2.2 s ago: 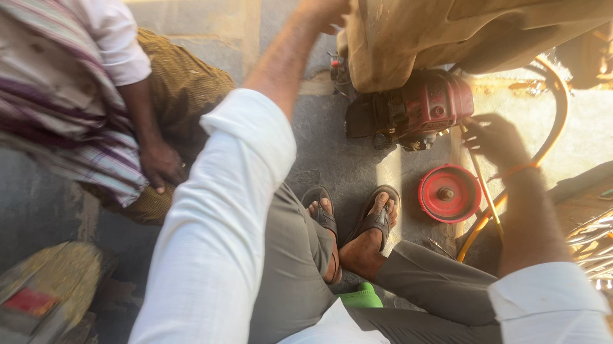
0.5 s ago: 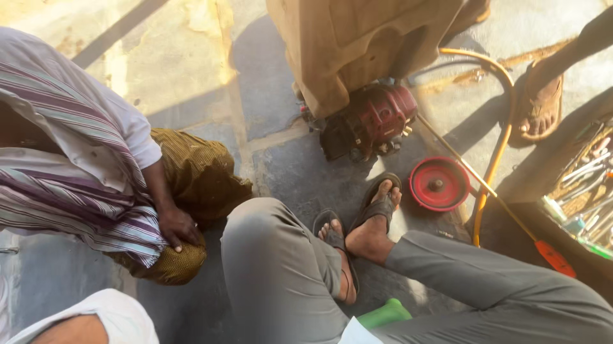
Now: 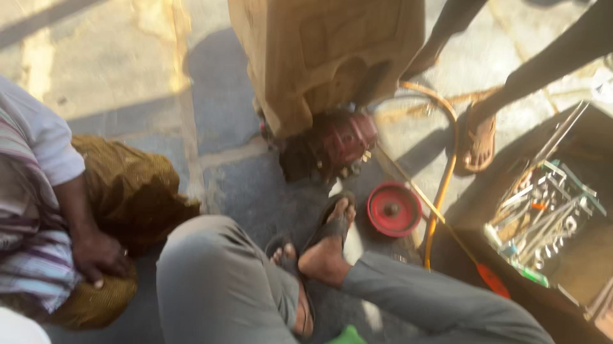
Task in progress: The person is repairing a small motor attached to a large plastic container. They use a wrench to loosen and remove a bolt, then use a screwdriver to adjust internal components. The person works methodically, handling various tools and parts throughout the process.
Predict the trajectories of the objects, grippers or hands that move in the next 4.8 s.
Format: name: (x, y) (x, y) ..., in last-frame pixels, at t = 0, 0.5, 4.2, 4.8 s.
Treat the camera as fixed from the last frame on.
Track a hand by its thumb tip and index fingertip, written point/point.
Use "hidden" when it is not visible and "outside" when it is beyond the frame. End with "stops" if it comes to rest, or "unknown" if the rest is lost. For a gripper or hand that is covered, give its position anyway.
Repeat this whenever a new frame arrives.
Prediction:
small steel wrench: hidden hidden (480, 164) (374, 121)
right hand: (295, 249)/(299, 235) (358, 227)/(362, 213) (494, 173)/(500, 175) (391, 113)/(389, 115)

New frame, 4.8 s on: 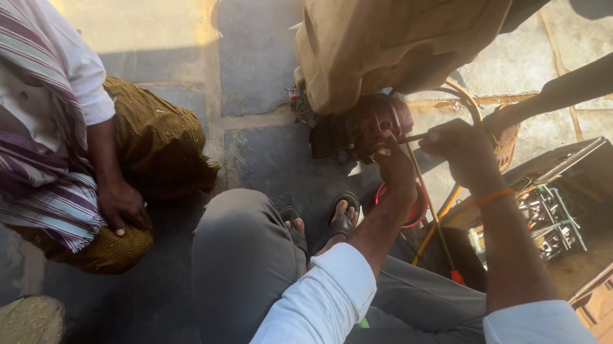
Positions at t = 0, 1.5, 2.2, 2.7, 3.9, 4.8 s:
small steel wrench: (409, 140) hidden hidden (312, 119) (331, 123) (341, 131)
left hand: (372, 125)/(378, 132) (320, 107)/(325, 113) (326, 114)/(332, 116) (332, 111)/(334, 113) (322, 112)/(317, 111) (330, 123)/(332, 127)
right hand: (430, 136)/(426, 137) (401, 118)/(400, 115) (361, 107)/(364, 99) (363, 109)/(362, 106) (362, 108)/(363, 102) (357, 138)/(360, 134)

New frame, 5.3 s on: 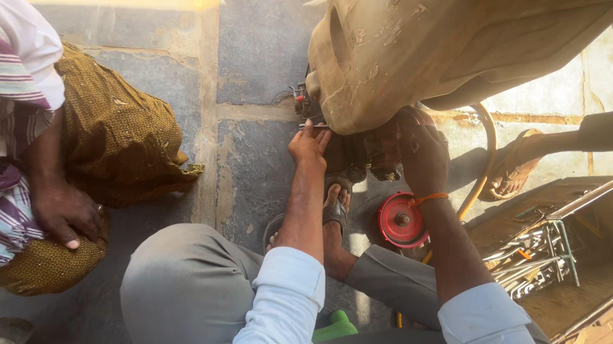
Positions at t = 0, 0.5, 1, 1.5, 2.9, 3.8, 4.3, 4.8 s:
small steel wrench: (315, 125) (324, 119) (326, 116) (324, 121) (316, 123) (412, 184) (380, 139) (380, 139)
left hand: (308, 121)/(312, 124) (328, 116)/(329, 118) (330, 114)/(332, 118) (330, 116)/(328, 119) (316, 120)/(323, 123) (372, 176)/(365, 165) (355, 124)/(353, 120) (356, 126)/(353, 123)
right hand: (403, 137)/(403, 127) (382, 123)/(384, 116) (377, 125)/(375, 116) (373, 125)/(371, 114) (380, 118)/(378, 110) (411, 188)/(400, 187) (384, 157)/(379, 160) (385, 161)/(385, 162)

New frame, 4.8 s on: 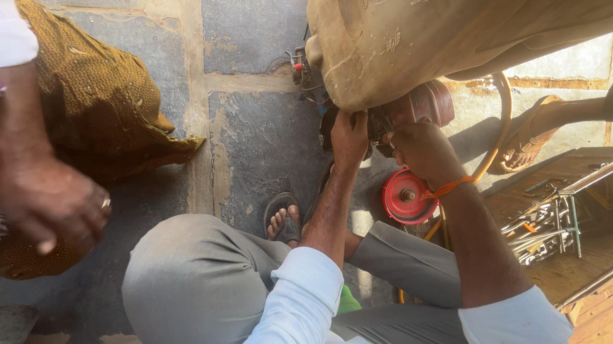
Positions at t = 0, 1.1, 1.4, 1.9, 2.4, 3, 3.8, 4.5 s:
small steel wrench: (389, 124) (398, 135) (394, 138) hidden hidden hidden hidden hidden
left hand: (362, 109)/(359, 104) (317, 122)/(305, 121) (377, 121)/(384, 137) (381, 119)/(390, 129) (382, 117)/(395, 121) (390, 121)/(398, 129) (382, 111)/(397, 118) (371, 100)/(355, 96)
right hand: (394, 148)/(394, 149) (389, 134)/(388, 157) (387, 145)/(389, 152) (391, 138)/(396, 151) (387, 144)/(398, 136) (406, 130)/(399, 151) (384, 137)/(387, 133) (448, 191)/(430, 198)

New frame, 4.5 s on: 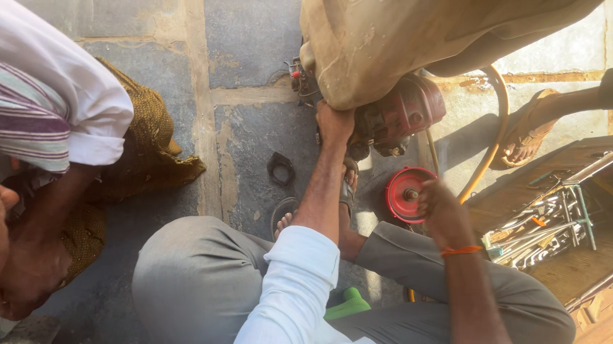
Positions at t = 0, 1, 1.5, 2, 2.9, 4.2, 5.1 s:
right hand: (437, 180)/(421, 188) (367, 107)/(370, 95) (357, 111)/(362, 97) (350, 119)/(365, 94) (341, 127)/(362, 97) (345, 130)/(361, 102) (369, 139)/(355, 101)

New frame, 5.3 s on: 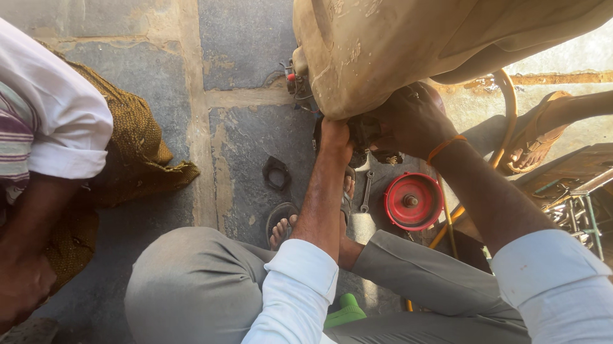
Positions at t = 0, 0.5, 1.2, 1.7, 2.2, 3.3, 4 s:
left hand: (348, 107)/(350, 102) (360, 109)/(363, 105) (359, 105)/(345, 96) (361, 106)/(351, 92) (359, 107)/(356, 102) (358, 100)/(350, 91) (355, 105)/(360, 100)

